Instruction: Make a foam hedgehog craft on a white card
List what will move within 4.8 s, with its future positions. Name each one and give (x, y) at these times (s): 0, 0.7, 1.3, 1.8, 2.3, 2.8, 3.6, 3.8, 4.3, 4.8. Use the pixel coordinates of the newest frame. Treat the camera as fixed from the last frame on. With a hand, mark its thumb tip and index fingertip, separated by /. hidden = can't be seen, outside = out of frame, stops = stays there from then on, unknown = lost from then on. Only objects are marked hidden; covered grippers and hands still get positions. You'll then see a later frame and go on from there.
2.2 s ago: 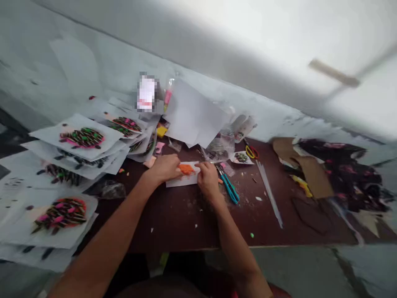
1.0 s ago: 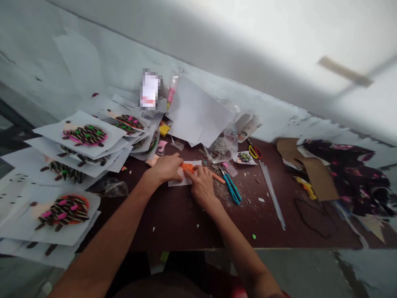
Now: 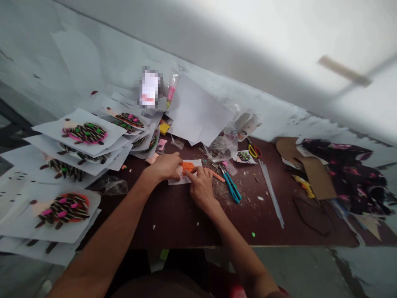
right hand: (192, 179)/(182, 172) (190, 175)/(183, 170) (189, 178)/(181, 173) (186, 181)/(178, 174) (196, 179)/(189, 174) (196, 181)/(186, 173) (204, 177)/(194, 170) (204, 176)/(196, 171) (202, 177)/(192, 168) (200, 178)/(191, 169)

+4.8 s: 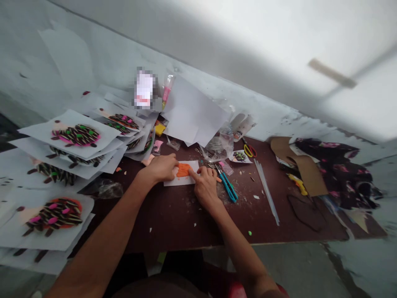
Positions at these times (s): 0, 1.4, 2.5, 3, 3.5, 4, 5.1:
right hand: (196, 178)/(187, 170) (199, 177)/(188, 168) (197, 175)/(187, 168) (199, 175)/(191, 172) (199, 175)/(190, 169) (196, 173)/(187, 163) (194, 170)/(187, 167)

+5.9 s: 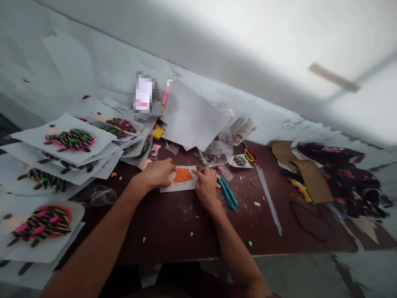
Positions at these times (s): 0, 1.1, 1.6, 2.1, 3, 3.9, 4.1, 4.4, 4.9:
left hand: (167, 179)/(173, 174) (165, 179)/(174, 174) (161, 177)/(175, 167) (160, 178)/(175, 168) (161, 178)/(176, 168) (161, 178)/(174, 173) (161, 177)/(174, 172) (161, 178)/(176, 167) (162, 177)/(177, 166)
right hand: (200, 176)/(189, 170) (195, 175)/(186, 171) (197, 177)/(188, 172) (193, 175)/(183, 167) (191, 174)/(181, 166) (190, 174)/(179, 167) (190, 173)/(180, 166) (187, 174)/(176, 168) (188, 173)/(178, 165)

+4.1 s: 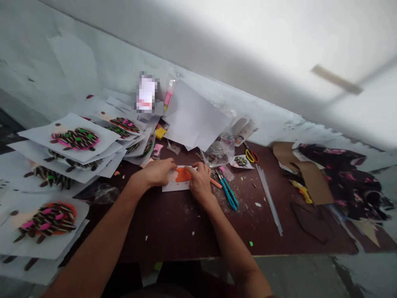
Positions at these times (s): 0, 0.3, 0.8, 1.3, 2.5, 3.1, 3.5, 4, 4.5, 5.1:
right hand: (192, 173)/(182, 166) (188, 174)/(178, 167) (190, 173)/(180, 165) (198, 173)/(188, 163) (198, 176)/(189, 169) (197, 179)/(186, 173) (197, 181)/(186, 175) (197, 180)/(188, 172) (196, 178)/(188, 169) (193, 176)/(186, 168)

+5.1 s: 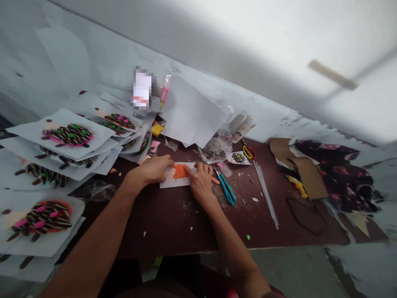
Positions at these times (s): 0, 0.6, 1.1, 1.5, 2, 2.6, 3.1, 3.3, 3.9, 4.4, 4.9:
right hand: (191, 173)/(183, 165) (195, 172)/(185, 164) (193, 172)/(183, 162) (194, 173)/(186, 165) (194, 174)/(187, 168) (195, 176)/(184, 171) (192, 178)/(181, 171) (188, 179)/(178, 172) stops

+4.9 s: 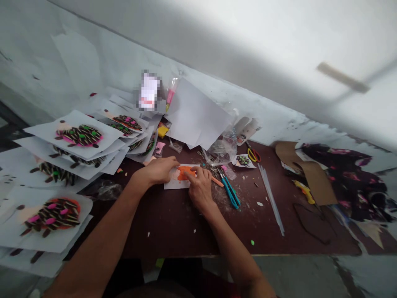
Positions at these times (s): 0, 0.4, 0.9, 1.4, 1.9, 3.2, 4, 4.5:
right hand: (190, 179)/(181, 172) (190, 177)/(182, 167) (189, 176)/(179, 167) (189, 182)/(181, 172) (186, 183)/(179, 176) (191, 184)/(184, 175) (198, 179)/(191, 169) (202, 176)/(194, 168)

